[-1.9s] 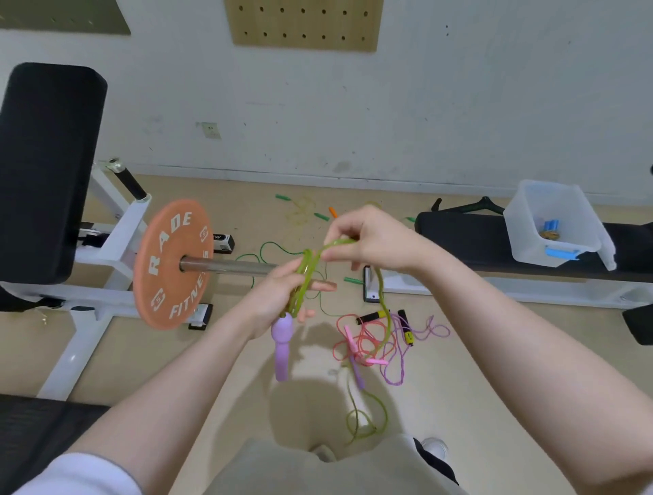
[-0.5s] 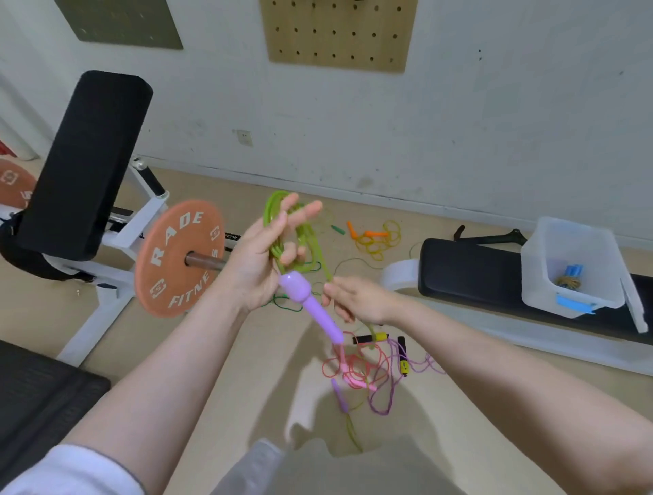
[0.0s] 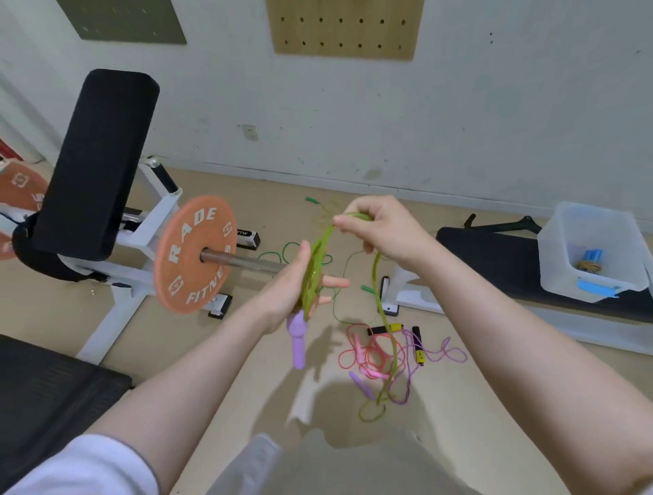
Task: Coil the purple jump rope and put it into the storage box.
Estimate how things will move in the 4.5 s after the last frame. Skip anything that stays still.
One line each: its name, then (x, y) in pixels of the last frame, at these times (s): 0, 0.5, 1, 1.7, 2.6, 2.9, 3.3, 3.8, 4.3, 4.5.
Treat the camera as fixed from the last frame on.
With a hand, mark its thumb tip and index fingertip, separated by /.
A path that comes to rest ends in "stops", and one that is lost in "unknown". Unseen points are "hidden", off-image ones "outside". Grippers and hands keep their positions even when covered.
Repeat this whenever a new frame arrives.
green jump rope with purple handles: (308, 294) (260, 271) (274, 296) (239, 254) (241, 273) (263, 314) (273, 304) (265, 290) (284, 317) (279, 306)
left hand: (304, 236)/(331, 248) (258, 225)/(262, 212) (279, 245)/(312, 265) (266, 250)/(268, 249) (251, 231)/(253, 236) (274, 254)/(285, 300) (270, 271)/(280, 279) (295, 281)/(286, 301) (276, 287)/(260, 292) (274, 258)/(246, 276)
right hand: (333, 219)/(346, 230) (294, 299)/(296, 307) (317, 215)/(313, 230) (256, 307)/(270, 316) (265, 338)/(277, 330) (272, 270)/(281, 263) (300, 267)/(293, 272) (270, 293)/(283, 298) (306, 266)/(306, 280) (310, 264)/(293, 285)

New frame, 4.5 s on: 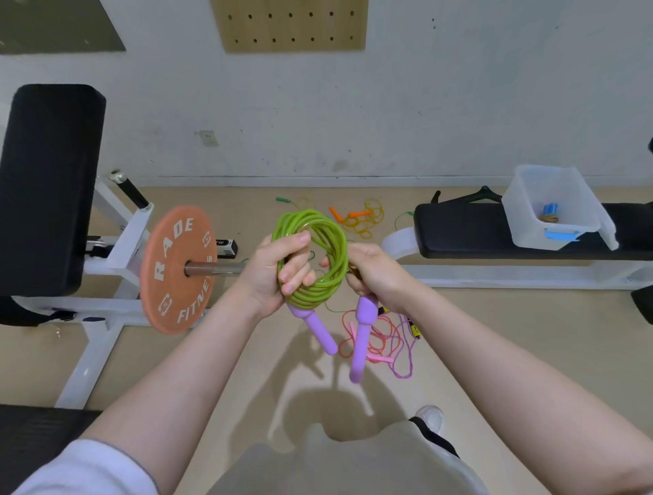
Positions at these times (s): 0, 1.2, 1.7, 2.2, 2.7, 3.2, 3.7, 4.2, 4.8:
green jump rope with purple handles: (321, 286) (370, 294) (314, 334) (320, 310) (319, 281) (316, 266) (331, 278) (345, 285) (343, 320)
left hand: (312, 238)/(294, 257) (289, 266)/(303, 286) (309, 262)/(313, 259) (340, 255)/(345, 268) (346, 250)/(339, 260) (300, 225)/(304, 226) (325, 300)/(315, 253) (319, 277)/(328, 259) (310, 339)/(314, 332)
right hand: (336, 244)/(326, 266) (365, 284)/(374, 287) (378, 261)/(378, 275) (331, 242)/(320, 265) (337, 271)/(336, 273) (302, 313)/(317, 261) (345, 285)/(346, 271) (348, 304)/(369, 281) (349, 332)/(365, 344)

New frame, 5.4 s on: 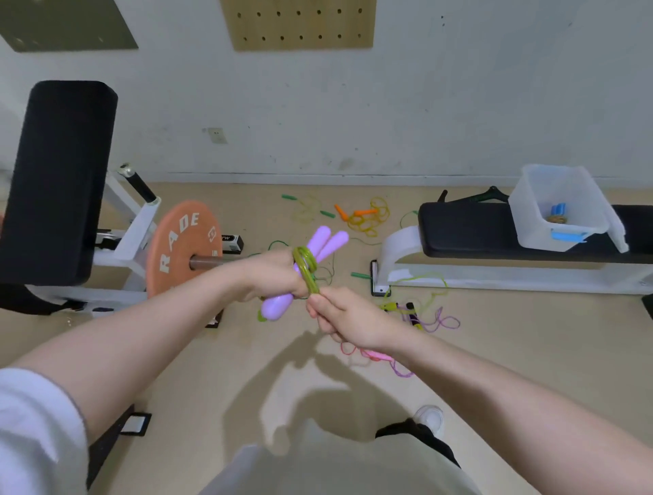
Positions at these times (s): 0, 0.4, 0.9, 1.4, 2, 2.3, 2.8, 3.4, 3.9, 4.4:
green jump rope with purple handles: (305, 267) (329, 315) (308, 250) (338, 305) (323, 252) (327, 242) (330, 261) (352, 254) (329, 256) (335, 261)
left hand: (298, 300)/(335, 281) (297, 303)/(342, 258) (309, 265)/(302, 248) (312, 292)/(358, 264) (287, 257)/(322, 216) (314, 238)/(325, 184) (327, 294)/(332, 258) (342, 287)/(349, 232) (331, 226)/(331, 238) (332, 226)/(343, 237)
right hand: (313, 293)/(319, 314) (337, 287)/(360, 291) (305, 274)/(306, 290) (359, 279)/(370, 289) (347, 188)/(370, 217) (330, 202)/(355, 240) (324, 278)/(343, 307) (327, 264)/(344, 249) (331, 284)/(337, 215) (338, 279)/(369, 265)

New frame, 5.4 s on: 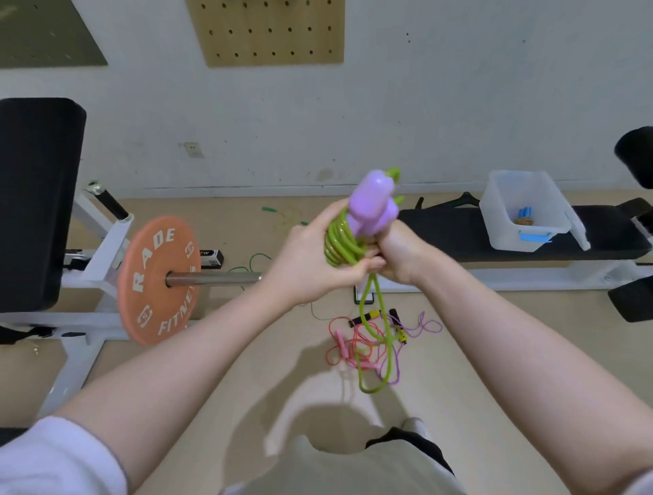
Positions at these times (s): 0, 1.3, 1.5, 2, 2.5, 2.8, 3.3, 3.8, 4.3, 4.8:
green jump rope with purple handles: (350, 235) (445, 272) (477, 227) (426, 230) (490, 242) (522, 217) (475, 228) (420, 232) (400, 239) (402, 253)
left hand: (378, 263)/(367, 205) (422, 286)/(415, 253) (504, 258)/(469, 209) (436, 251)/(408, 218) (491, 259)/(483, 212) (560, 252)/(528, 212) (471, 224)/(469, 199) (432, 237)/(429, 226) (413, 235)/(423, 238) (407, 257)/(423, 252)
right hand: (354, 217)/(362, 234) (472, 243)/(472, 238) (475, 203)/(493, 202) (475, 258)/(466, 266) (508, 217)/(516, 215) (516, 214)/(537, 211) (476, 244)/(479, 240) (436, 217)/(432, 240) (413, 224)/(403, 228) (418, 227)/(429, 216)

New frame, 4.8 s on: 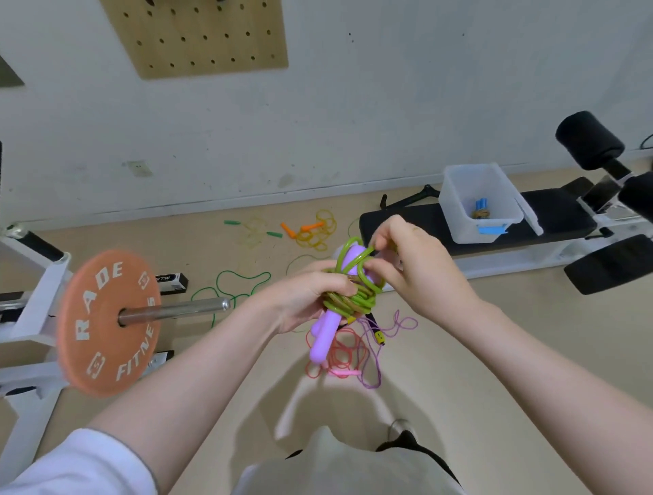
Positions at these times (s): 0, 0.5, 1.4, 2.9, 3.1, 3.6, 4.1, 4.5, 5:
green jump rope with purple handles: (349, 291) (349, 282) (290, 253) (393, 230) (423, 221) (455, 198) (498, 174) (480, 196) (446, 208)
left hand: (354, 297)/(371, 286) (366, 272)/(362, 270) (303, 238)/(296, 240) (383, 204)/(402, 210) (419, 188)/(430, 199) (469, 165)/(476, 176) (511, 146)/(523, 156) (484, 175)/(475, 188) (452, 186)/(441, 177)
right hand: (363, 260)/(373, 247) (386, 269)/(379, 262) (311, 231)/(323, 219) (408, 233)/(405, 214) (448, 211)/(433, 200) (471, 172)/(463, 174) (495, 171)/(498, 154) (475, 190)/(477, 185) (445, 202)/(448, 186)

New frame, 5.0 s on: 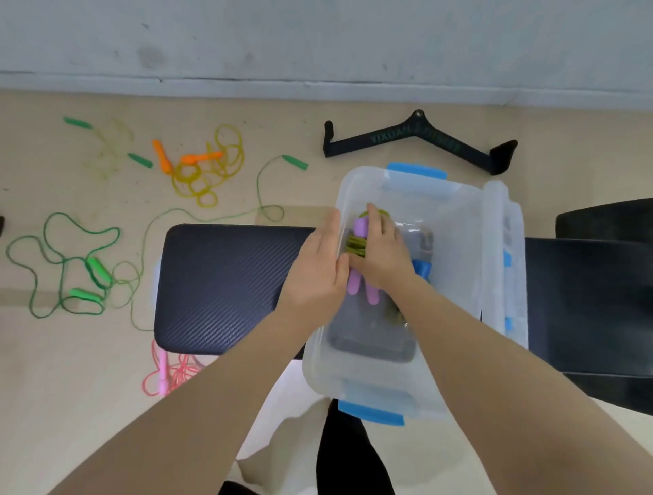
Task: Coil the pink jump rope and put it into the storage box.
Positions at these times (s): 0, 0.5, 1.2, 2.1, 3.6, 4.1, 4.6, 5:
green jump rope with purple handles: (359, 248) (396, 249) stops
left hand: (341, 250)/(330, 207) (283, 303)/(286, 253) outside (148, 403)/(157, 395) unknown
right hand: (344, 251)/(372, 203) (315, 297)/(315, 251) (2, 494)/(23, 480) (178, 397)/(186, 385) unknown

